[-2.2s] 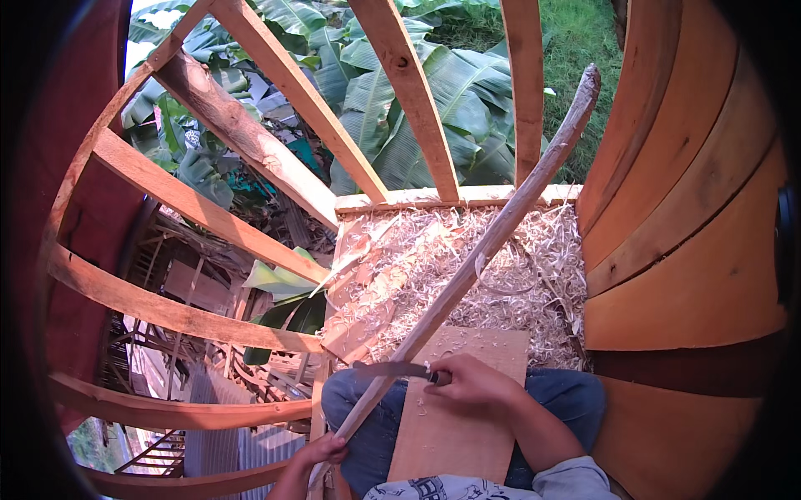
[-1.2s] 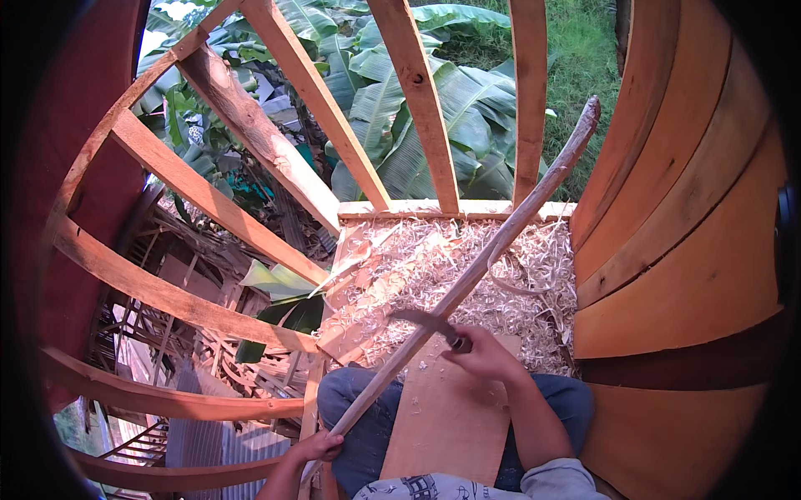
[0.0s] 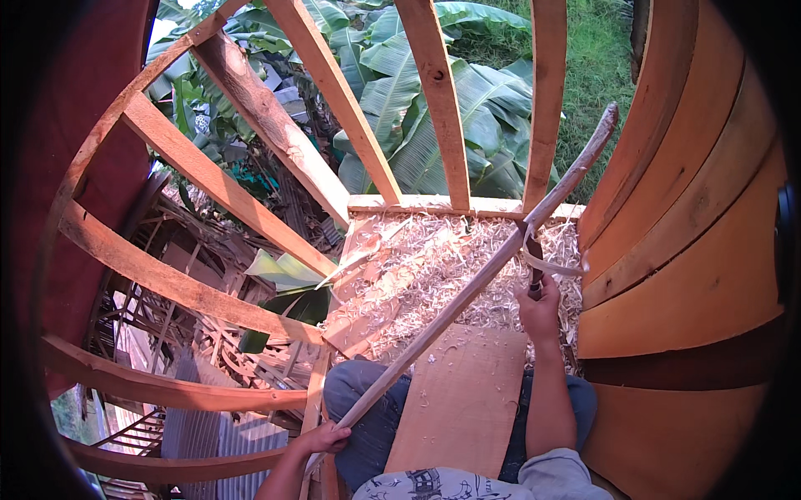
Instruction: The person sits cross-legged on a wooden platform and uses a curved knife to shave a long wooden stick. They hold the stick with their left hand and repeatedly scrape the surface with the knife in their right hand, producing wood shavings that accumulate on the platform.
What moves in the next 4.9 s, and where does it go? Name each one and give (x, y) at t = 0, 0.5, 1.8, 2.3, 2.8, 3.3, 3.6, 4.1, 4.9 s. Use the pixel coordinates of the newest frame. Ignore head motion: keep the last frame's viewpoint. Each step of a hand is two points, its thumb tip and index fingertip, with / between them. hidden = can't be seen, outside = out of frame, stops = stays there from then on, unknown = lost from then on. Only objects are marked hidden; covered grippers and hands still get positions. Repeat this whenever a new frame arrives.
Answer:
long wooden stick: (479, 282) (484, 294) (479, 292) (485, 287) (478, 305) (468, 321) (467, 324) (462, 323) (460, 325)
curved knife: (534, 256) (502, 296) (438, 332) (532, 313) (566, 472) (525, 476) (547, 470) (523, 470) (562, 314)
left hand: (351, 430)/(336, 442) (349, 433)/(340, 444) (352, 431)/(339, 445) (346, 435)/(334, 445) (345, 443)/(340, 442) (351, 441)/(347, 442) (350, 441)/(343, 445) (348, 440)/(337, 449) (361, 446)/(336, 459)
right hand: (484, 317)/(486, 315) (476, 335)/(486, 332) (477, 328)/(480, 319) (481, 356)/(490, 350) outside outside outside (564, 494)/outside (524, 335)/(518, 329)

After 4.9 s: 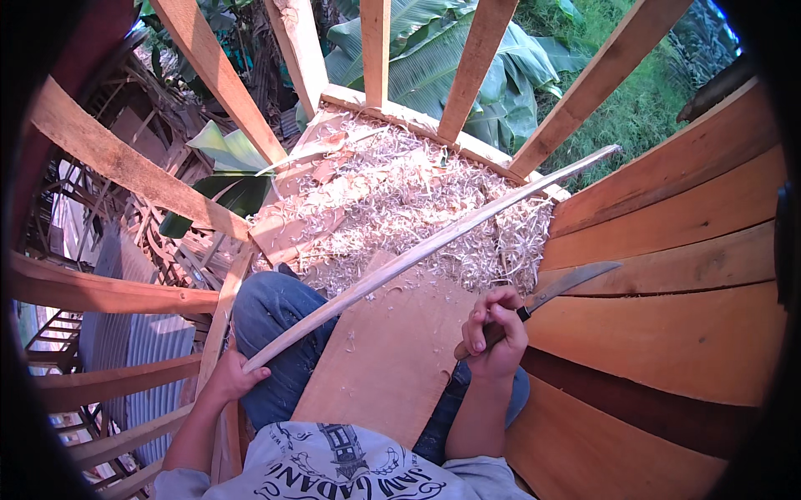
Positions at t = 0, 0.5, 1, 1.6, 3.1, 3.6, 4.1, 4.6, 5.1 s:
long wooden stick: (411, 259) (385, 284) (426, 275) (419, 267) (414, 254) (414, 245) (411, 250) (416, 249) (418, 247)
curved knife: (546, 296) (451, 268) (411, 295) (397, 294) (454, 271) (405, 285) (439, 272) (397, 295) (509, 255)
left hand: (270, 373)/(241, 382) (267, 379)/(244, 375) (249, 374)/(235, 378) stops
right hand: (496, 302)/(491, 293) (449, 280)/(456, 311) (406, 309)/(435, 317) (400, 307)/(434, 318) (451, 288)/(476, 307) (407, 304)/(437, 317) (440, 288)/(464, 304) (417, 304)/(442, 315) (496, 272)/(500, 295)

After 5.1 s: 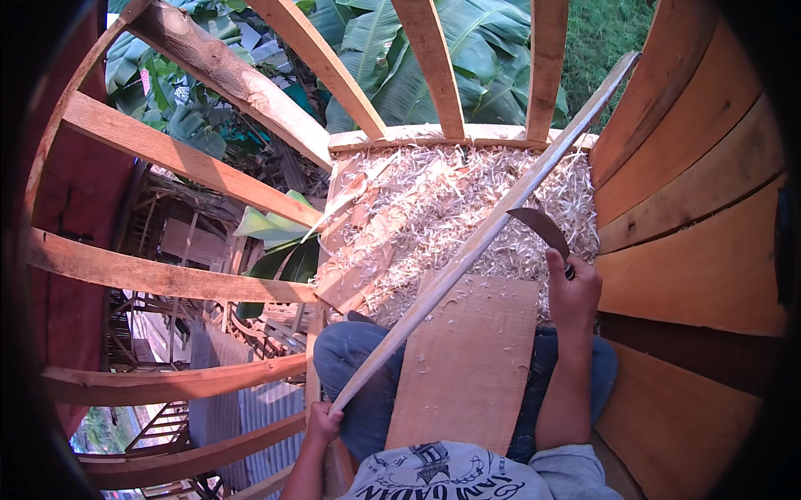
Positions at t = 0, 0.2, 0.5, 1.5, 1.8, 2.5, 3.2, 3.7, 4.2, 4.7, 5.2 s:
long wooden stick: (471, 252) (470, 245) (472, 251) (472, 252) (472, 253) (483, 236) (473, 226) (440, 202) (438, 249) (430, 325) (417, 346)
curved knife: (547, 231) (519, 258) (458, 299) (442, 306) (450, 300) (529, 249) (554, 214) (532, 235) (541, 246) (566, 249) (564, 247)
left hand: (341, 413)/(333, 420) (336, 413)/(330, 420) (335, 412)/(328, 421) (329, 408)/(326, 421) (331, 406)/(326, 420) (331, 405)/(325, 419) (325, 402)/(324, 411) (313, 405)/(317, 402) (344, 412)/(333, 418) (338, 428)/(316, 403) outside
right hand: (537, 256)/(554, 274) (521, 277)/(541, 292) (463, 315)/(498, 318) (449, 321)/(487, 322) (456, 313)/(496, 314) (533, 264)/(541, 281) (538, 240)/(539, 258) (525, 263)/(521, 276) (528, 279)/(529, 287) (540, 279)/(544, 286) (541, 280)/(545, 289)

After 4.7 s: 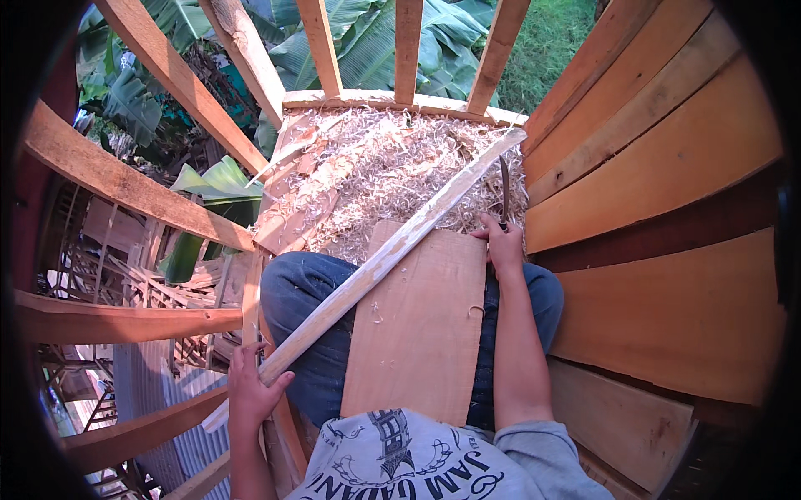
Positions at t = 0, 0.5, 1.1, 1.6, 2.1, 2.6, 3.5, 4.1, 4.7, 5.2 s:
long wooden stick: (373, 270) (360, 292) (360, 292) (360, 292) (360, 292) (360, 292) (396, 258) (413, 271) (442, 272) (448, 264)
curved knife: (506, 190) (504, 188) (509, 195) (505, 187) (502, 185) (508, 185) (498, 186) (394, 285) (391, 311) (454, 253)
left hand: (288, 377)/(262, 348) (403, 431)/(399, 414) (504, 341)/(502, 335) (461, 432)/(479, 413) (414, 497)/(425, 473) (469, 499)/(477, 472) (302, 392)/(292, 384) (310, 380)/(304, 377) (310, 388)/(304, 380) (313, 387)/(306, 377)
right hand: (483, 214)/(485, 225) (484, 215)/(487, 227) (486, 212)/(485, 221) (484, 212)/(484, 222) (482, 213)/(481, 223) (490, 210)/(491, 216) (483, 211)/(482, 229) (409, 289)/(441, 292) (404, 317)/(438, 317) (451, 269)/(481, 281)

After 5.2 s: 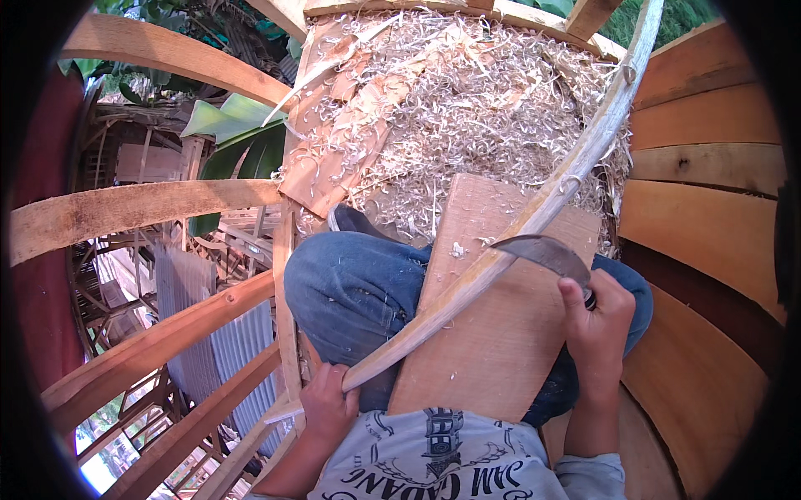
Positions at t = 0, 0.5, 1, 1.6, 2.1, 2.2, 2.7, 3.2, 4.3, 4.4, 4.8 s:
long wooden stick: (526, 227) (497, 228) (491, 225) (486, 219) (499, 212) (495, 215) (469, 226) (468, 217) (488, 218) (483, 211) (479, 216)
curved knife: (553, 256) (488, 287) (460, 314) (485, 279) (618, 208) (536, 262) (537, 218) (468, 265) (619, 185) (514, 249) (565, 188)
right hand: (547, 287)/(578, 302) (503, 301)/(542, 311) (474, 332)/(514, 330) (497, 297)/(538, 299) (604, 234)/(623, 265) (548, 280)/(582, 295) (557, 238)/(583, 258) (483, 283)/(524, 286) (604, 213)/(613, 241) (531, 268)/(562, 280) (562, 221)/(582, 243)

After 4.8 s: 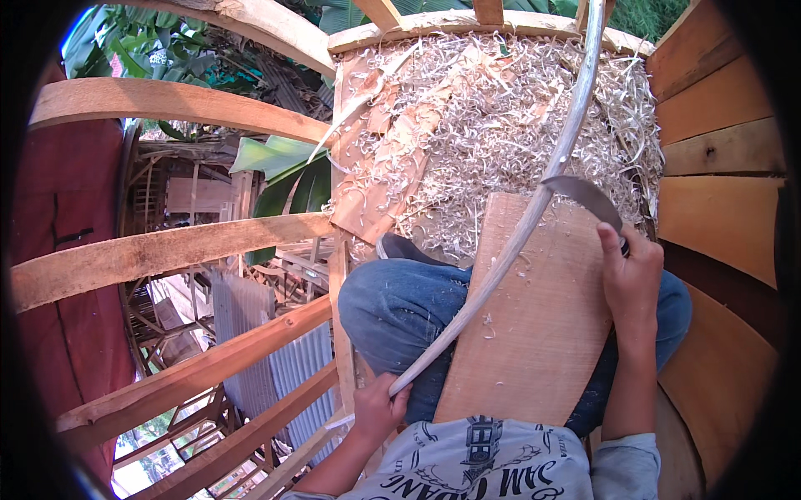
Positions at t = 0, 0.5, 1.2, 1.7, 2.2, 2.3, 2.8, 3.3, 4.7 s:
long wooden stick: (522, 232) (527, 233) (551, 211) (535, 216) (564, 226) (556, 226) (516, 211) (508, 212) (546, 211)
curved knife: (593, 201) (533, 262) (614, 221) (529, 260) (662, 239) (588, 280) (497, 317) (506, 288) (571, 256)
left hand: (410, 384)/(401, 386) (410, 385)/(401, 388) (410, 385)/(401, 386) (412, 386)/(403, 385) (416, 399)/(398, 388) (410, 401)/(392, 390) (413, 396)/(391, 383) (419, 393)/(397, 383) (423, 393)/(400, 386)
right hand: (592, 235)/(615, 254) (543, 280)/(585, 285) (614, 250)/(638, 270) (545, 275)/(590, 279) (657, 261)/(665, 290) (591, 303)/(615, 314) (509, 334)/(551, 333) (522, 298)/(568, 297) (567, 275)/(602, 285)

